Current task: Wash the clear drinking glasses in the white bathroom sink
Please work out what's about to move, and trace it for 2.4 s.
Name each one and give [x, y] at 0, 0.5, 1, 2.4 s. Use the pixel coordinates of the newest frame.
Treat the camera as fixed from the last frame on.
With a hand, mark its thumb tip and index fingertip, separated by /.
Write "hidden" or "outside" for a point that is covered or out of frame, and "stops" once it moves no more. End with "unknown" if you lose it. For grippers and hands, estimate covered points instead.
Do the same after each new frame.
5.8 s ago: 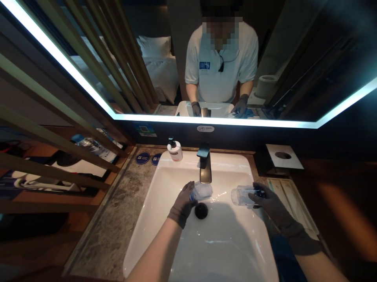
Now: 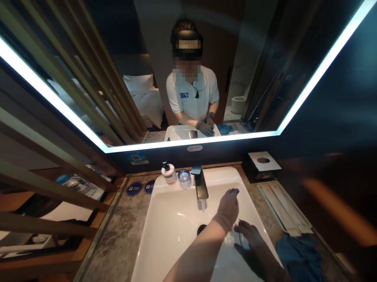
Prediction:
clear drinking glass: [185, 179] [185, 179] [185, 179] [204, 211]
clear drinking glass: [232, 236] [245, 232] [206, 209] [227, 173]
left hand: [235, 200]/[239, 193] [225, 179]/[215, 172] [179, 248]/[182, 247] [209, 216]/[201, 207]
right hand: [239, 244]/[233, 229] [248, 232]/[247, 221] [209, 199]/[203, 205] [227, 175]/[225, 162]

